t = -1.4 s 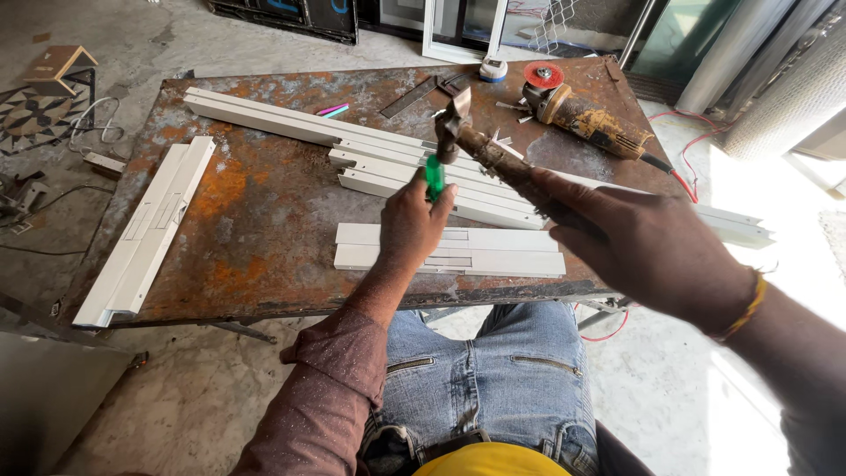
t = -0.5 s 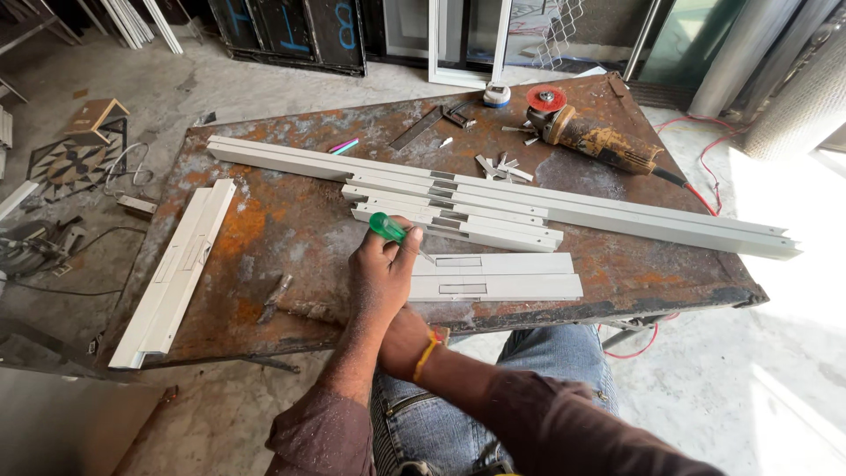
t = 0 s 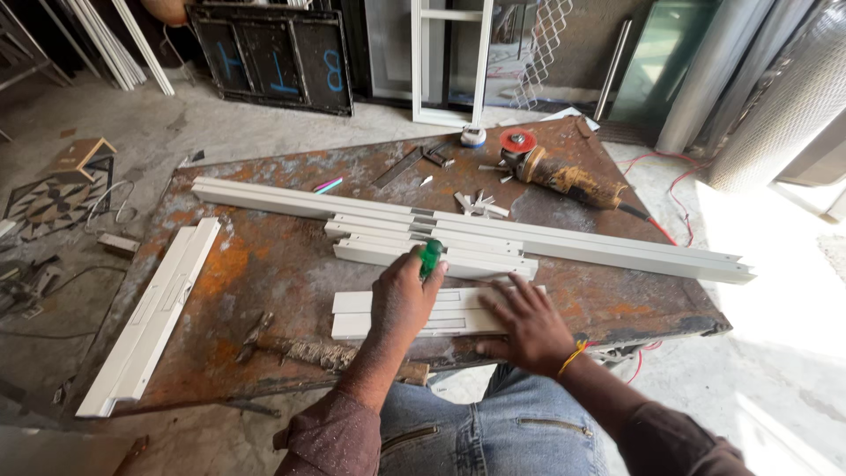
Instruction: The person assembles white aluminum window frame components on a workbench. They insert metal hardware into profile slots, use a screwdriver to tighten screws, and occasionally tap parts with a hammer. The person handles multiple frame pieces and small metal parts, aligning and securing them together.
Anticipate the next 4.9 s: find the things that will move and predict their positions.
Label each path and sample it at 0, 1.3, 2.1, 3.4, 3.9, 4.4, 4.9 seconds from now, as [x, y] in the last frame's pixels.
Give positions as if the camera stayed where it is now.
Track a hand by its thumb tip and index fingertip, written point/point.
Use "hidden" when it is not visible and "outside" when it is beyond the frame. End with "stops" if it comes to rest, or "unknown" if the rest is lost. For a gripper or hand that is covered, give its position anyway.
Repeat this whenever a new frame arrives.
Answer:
green-handled screwdriver: [428, 263] [367, 271] [402, 253] [373, 267] [389, 240] [407, 249] [357, 258]
small white aluminum strip: [447, 296] [447, 296] [447, 296] [438, 278] stops
left hand: [444, 263]/[430, 254] [378, 256]/[376, 262] [417, 249]/[410, 249] [382, 256]/[381, 256] [408, 239]/[403, 239] [426, 242]/[423, 239] [358, 242]/[360, 244]
right hand: [479, 347]/[482, 289] [479, 340]/[479, 298] [479, 324]/[480, 283] stops

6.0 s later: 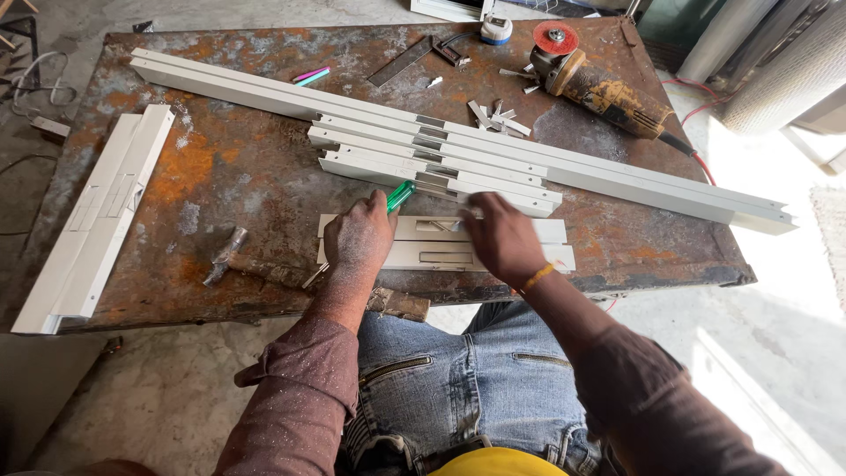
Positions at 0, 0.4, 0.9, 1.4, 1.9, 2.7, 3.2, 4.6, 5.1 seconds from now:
green-handled screwdriver: [370, 222] [373, 224] [376, 226] [438, 217] [471, 233] [487, 231] [484, 230] [372, 199] [351, 191]
small white aluminum strip: [468, 212] [437, 224] [540, 162] hidden hidden hidden hidden hidden hidden
left hand: [396, 212]/[375, 207] [396, 212]/[376, 209] [400, 216]/[382, 208] [451, 217]/[443, 194] [491, 244]/[481, 220] [418, 227]/[409, 201] [418, 228]/[408, 207] [419, 231]/[401, 184] [418, 232]/[398, 189]
right hand: [466, 217]/[474, 214] [447, 230]/[445, 224] [557, 150]/[545, 143] [529, 224]/[514, 197] [521, 208]/[520, 177] [516, 218]/[529, 174] [514, 218]/[527, 175] [340, 201]/[344, 165] [325, 185]/[334, 164]

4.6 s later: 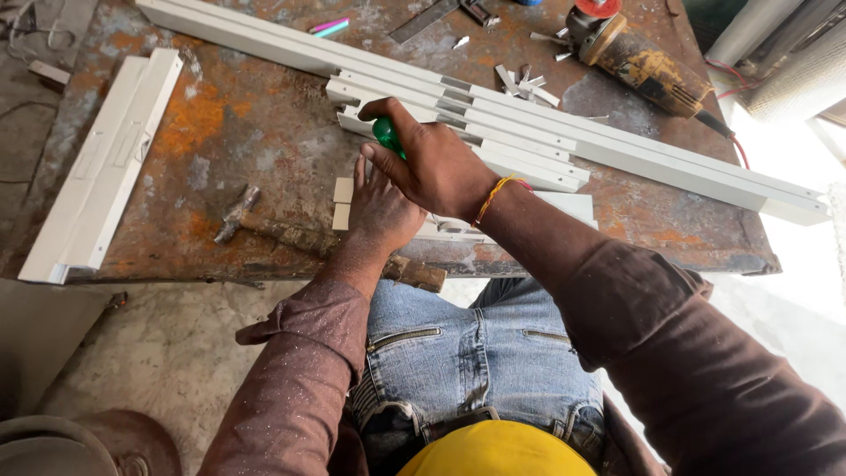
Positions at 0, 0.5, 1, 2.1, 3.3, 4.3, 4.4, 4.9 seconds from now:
green-handled screwdriver: [397, 152] [370, 145] [366, 221] [486, 169] [438, 165] [538, 264] [556, 282] [708, 308]
short white slotted aluminum profile: [465, 206] [465, 206] [465, 206] [465, 206] [465, 206] [526, 172] [558, 159] [575, 253]
small white aluminum strip: [459, 227] [446, 227] hidden [496, 210] hidden hidden hidden [470, 181]
left hand: [435, 194]/[420, 143] [433, 194]/[415, 149] [434, 191]/[420, 158] [436, 193]/[426, 169] [437, 196]/[421, 186] [455, 160]/[461, 148] [459, 150]/[471, 138] [498, 291]/[489, 258]
right hand: [364, 151]/[368, 114] [344, 136]/[353, 115] [338, 228]/[298, 200] [474, 122]/[465, 158] [417, 183]/[433, 163] [526, 261]/[512, 225] [534, 283]/[537, 241] [713, 362]/[703, 322]

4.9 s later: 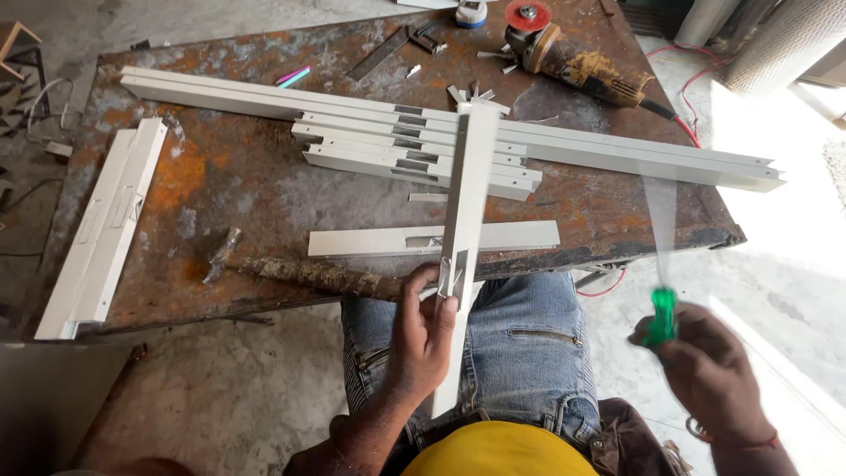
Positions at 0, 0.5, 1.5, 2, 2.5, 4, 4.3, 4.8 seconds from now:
green-handled screwdriver: [662, 291] [537, 367] [509, 379] [516, 364] [537, 337] [562, 333] [559, 331] [563, 320]
short white slotted aluminum profile: [457, 262] [448, 294] [457, 308] [458, 314] [468, 313] [483, 309] [482, 304] [491, 309]
left hand: [452, 303]/[443, 272] [460, 328]/[441, 285] [470, 331]/[442, 288] [467, 334]/[453, 285] [468, 342]/[478, 301] [493, 343]/[462, 297] [495, 339]/[465, 297] [503, 349]/[469, 300]
right hand: [673, 344]/[661, 306] [533, 368]/[507, 356] [499, 366]/[476, 344] [495, 361]/[491, 340] [500, 363]/[507, 333] [525, 317]/[528, 331] [509, 323]/[522, 325] [488, 339]/[531, 330]

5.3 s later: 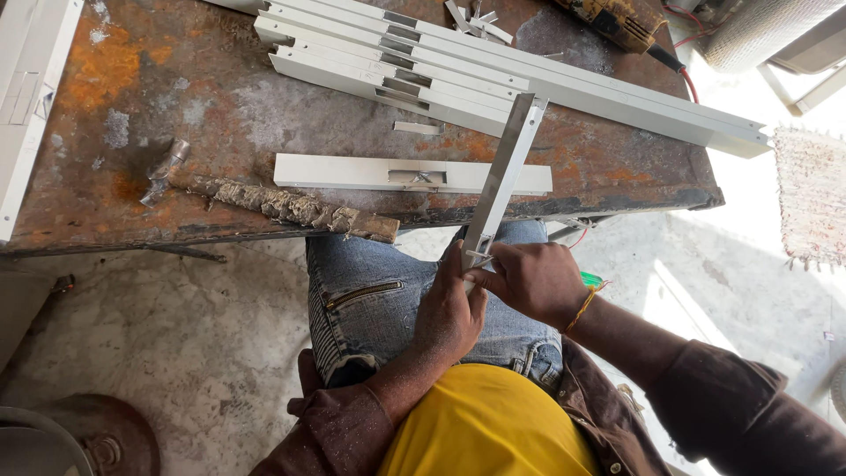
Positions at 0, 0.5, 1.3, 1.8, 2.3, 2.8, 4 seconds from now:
green-handled screwdriver: [539, 270] [542, 265] [539, 282] [501, 336] [592, 158] [506, 270] [505, 265]
short white slotted aluminum profile: [477, 251] [474, 249] [478, 256] [459, 247] [443, 249] [462, 248] [465, 253]
thin aluminum scrap sliver: [478, 255] [497, 248] [490, 259] [452, 308] [517, 12] hidden hidden
left hand: [482, 291]/[455, 241] [481, 287]/[456, 242] [482, 284]/[460, 242] [469, 280]/[450, 240] [457, 280]/[434, 240] [469, 288]/[444, 244] [471, 290]/[446, 243]
right hand: [468, 281]/[495, 268] [482, 279]/[504, 257] [484, 269]/[491, 263] [463, 333]/[452, 323] [555, 118]/[548, 111] [467, 243]/[463, 248] [467, 257]/[476, 253]

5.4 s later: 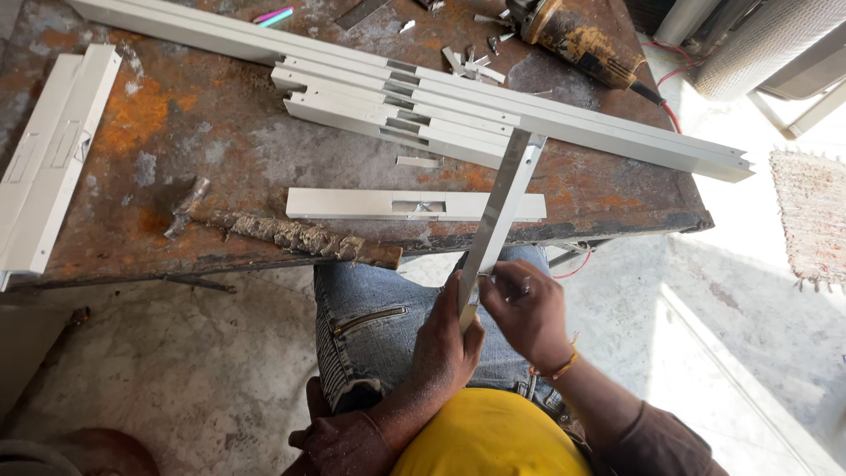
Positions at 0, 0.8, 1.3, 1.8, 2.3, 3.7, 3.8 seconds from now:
green-handled screwdriver: [526, 299] [528, 302] [550, 309] [552, 271] [635, 243] [539, 161] [528, 159]
short white slotted aluminum profile: [475, 278] [487, 275] [512, 282] [502, 239] [548, 170] [415, 150] [408, 148]
small white aluminum strip: [418, 161] [418, 161] [418, 161] [418, 161] [443, 172] hidden hidden
small aluminum scrap piece: [485, 275] [477, 287] [468, 104] hidden hidden hidden hidden
left hand: [476, 321]/[456, 272] [475, 297]/[471, 278] [476, 120]/[466, 102] [508, 293]/[498, 248] [461, 194]/[452, 180] [302, 197]/[274, 149] [309, 209]/[286, 162]
right hand: [486, 283]/[492, 276] [488, 280]/[484, 293] [519, 274]/[508, 294] [502, 253]/[498, 244] [577, 244]/[597, 215] [477, 179]/[485, 155] [471, 171]/[486, 147]

